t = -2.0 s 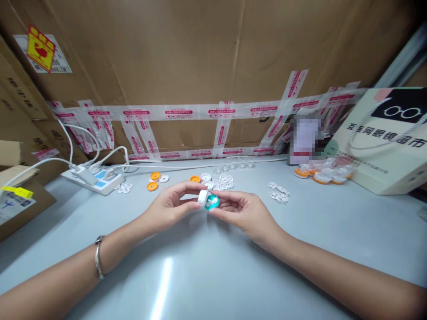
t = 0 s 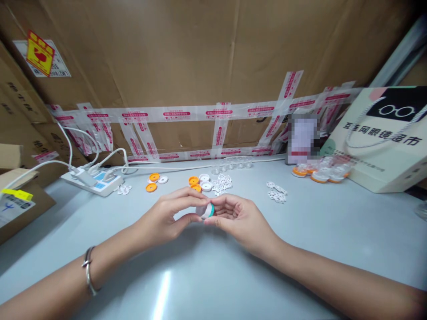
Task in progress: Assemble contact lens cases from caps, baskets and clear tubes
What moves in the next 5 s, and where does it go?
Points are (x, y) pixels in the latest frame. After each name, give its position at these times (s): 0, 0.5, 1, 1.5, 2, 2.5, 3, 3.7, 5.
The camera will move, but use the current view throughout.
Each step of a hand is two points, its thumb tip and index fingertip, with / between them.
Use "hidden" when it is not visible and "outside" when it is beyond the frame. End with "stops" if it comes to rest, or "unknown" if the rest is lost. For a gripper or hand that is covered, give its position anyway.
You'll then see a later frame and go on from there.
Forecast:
teal round cap: (212, 211) hidden hidden hidden (202, 222) stops
white round cap housing: (207, 211) (202, 217) stops
white lens basket stem: (274, 195) (274, 195) (274, 195) (263, 186) (198, 205) (193, 194) stops
white perforated basket cover: hidden hidden hidden hidden hidden hidden (223, 193) (220, 184) (210, 194)
left hand: (200, 218)/(214, 209) (203, 226)/(214, 217) (197, 224)/(207, 207) (202, 225)/(206, 201) (198, 212)/(203, 207) (188, 197)/(191, 195) (188, 199)/(192, 198) (191, 200)/(193, 199) (192, 202)/(193, 201)
right hand: (204, 222)/(206, 208) (200, 229)/(199, 217) (265, 189)/(273, 186) (258, 191)/(266, 188) (204, 203)/(211, 208) (218, 191)/(218, 186) (223, 193)/(220, 195) (218, 181)/(215, 171) (209, 195)/(207, 186)

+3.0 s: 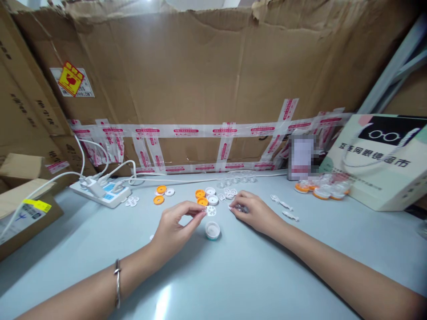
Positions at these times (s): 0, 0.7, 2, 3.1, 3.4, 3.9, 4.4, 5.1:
white lens basket stem: (210, 211) (210, 212) (210, 211) (218, 218) (221, 221) (220, 220) (211, 207) (212, 207)
white perforated basket cover: (232, 207) (232, 199) (224, 209) (222, 217) (223, 221) (220, 221) (212, 207) (213, 209)
left hand: (202, 214)/(206, 212) (205, 215)/(207, 214) (206, 216)/(206, 215) (210, 226)/(211, 228) (211, 228)/(214, 230) (215, 225)/(215, 223) (205, 211)/(203, 210) (206, 214)/(205, 213)
right hand: (232, 208)/(229, 210) (232, 197)/(227, 187) (224, 210)/(220, 201) (216, 227)/(218, 213) (217, 232)/(227, 222) (220, 224)/(229, 228) (239, 197)/(240, 197) (239, 202)/(233, 198)

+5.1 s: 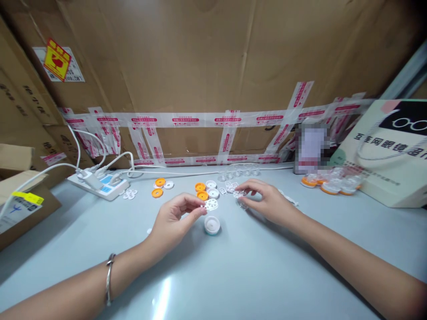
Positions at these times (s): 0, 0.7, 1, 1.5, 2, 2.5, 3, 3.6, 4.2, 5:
white lens basket stem: (210, 205) (211, 207) (211, 209) (212, 210) (213, 211) (213, 219) (215, 219) (216, 217) (217, 221) (218, 223)
white perforated basket cover: hidden hidden (241, 206) (241, 206) (231, 198) (214, 219) (215, 218) (218, 219) (218, 222) (220, 226)
small white plastic basket part: hidden (237, 199) (272, 186) (273, 188) (273, 192) (274, 197) stops
left hand: (205, 210)/(204, 209) (204, 212)/(204, 211) (203, 214)/(204, 212) (205, 214)/(206, 213) (206, 215)/(206, 212) (209, 219)/(210, 221) (208, 218)/(208, 218) (213, 215)/(209, 215) (209, 220)/(210, 221) (213, 221)/(211, 221)
right hand: (241, 197)/(235, 193) (240, 200)/(231, 194) (265, 188)/(268, 188) (244, 208)/(239, 204) (232, 204)/(231, 198) (219, 225)/(214, 218) (222, 228)/(211, 219) (223, 225)/(213, 219) (228, 227)/(214, 219) (227, 232)/(212, 222)

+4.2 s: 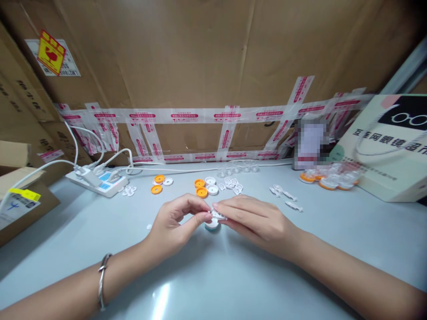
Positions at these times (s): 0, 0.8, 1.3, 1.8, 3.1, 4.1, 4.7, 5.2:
left hand: (209, 214)/(209, 215) (212, 215)/(211, 215) (214, 216)/(210, 215) (212, 218)/(209, 217) (213, 224)/(222, 215) (218, 224)/(218, 217) (216, 220)/(217, 211) (214, 221)/(220, 213)
right hand: (227, 221)/(214, 213) (226, 226)/(211, 216) (219, 220)/(207, 211) (219, 223)/(207, 213) (221, 215)/(214, 224) (220, 214)/(223, 222) (219, 204)/(218, 217) (217, 207)/(220, 221)

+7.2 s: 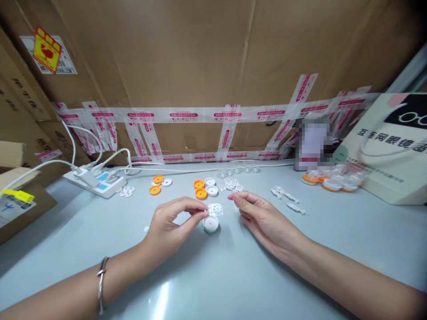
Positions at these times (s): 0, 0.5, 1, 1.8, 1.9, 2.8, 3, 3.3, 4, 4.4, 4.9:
white lens basket stem: (213, 211) (217, 214) (217, 212) (221, 210) (222, 203) (211, 222) stops
white perforated basket cover: (216, 210) (219, 213) (219, 211) (223, 209) (224, 201) (211, 219) stops
clear plastic tube: hidden hidden hidden hidden hidden hidden hidden hidden (255, 171) (256, 169) (261, 158)
left hand: (205, 213)/(208, 212) (206, 219)/(214, 218) (204, 218)/(213, 221) (210, 223)/(211, 211) (214, 236)/(209, 212) (215, 235)/(213, 220) (215, 235)/(213, 223) (214, 236)/(211, 227) stops
right hand: (231, 195)/(231, 200) (222, 202)/(224, 207) (223, 206)/(220, 208) (221, 210)/(224, 206) (222, 207)/(222, 200) (213, 221)/(201, 216) (213, 220)/(201, 216) (212, 224)/(198, 222) (254, 166)/(251, 158) (253, 171)/(255, 163) (257, 161)/(260, 154)

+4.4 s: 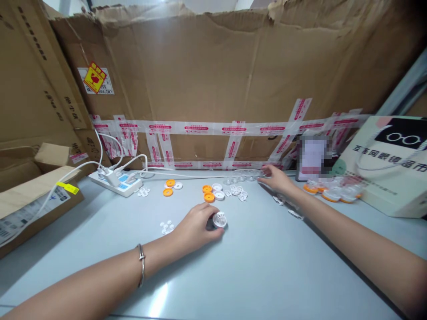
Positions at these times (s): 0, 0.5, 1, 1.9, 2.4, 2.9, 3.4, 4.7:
teal round cap: hidden hidden (215, 208) (219, 208) (217, 207) (218, 210) (228, 216) (228, 222)
white round cap housing: (220, 221) (220, 221) (221, 205) (225, 205) (223, 204) (223, 206) (226, 210) (225, 214)
white lens basket stem: (221, 218) (221, 218) (223, 194) (227, 193) (226, 193) (227, 196) (226, 198) (227, 202)
white perforated basket cover: (222, 217) (222, 217) (224, 191) (228, 190) (227, 190) (228, 193) (226, 194) (228, 198)
clear plastic tube: (261, 177) (265, 166) (232, 177) (229, 189) (228, 189) (228, 193) (227, 197) (227, 202)
left hand: (221, 230)/(223, 221) (222, 229)/(221, 222) (229, 212)/(227, 205) (233, 211)/(238, 200) (232, 209)/(237, 201) (232, 211)/(239, 204) (232, 211)/(234, 215) (231, 217)/(236, 221)
right hand: (258, 179)/(259, 171) (261, 170)/(265, 163) (238, 180)/(237, 170) (233, 196)/(228, 182) (231, 195)/(229, 184) (231, 199)/(230, 189) (231, 192)/(236, 195) (231, 203)/(243, 201)

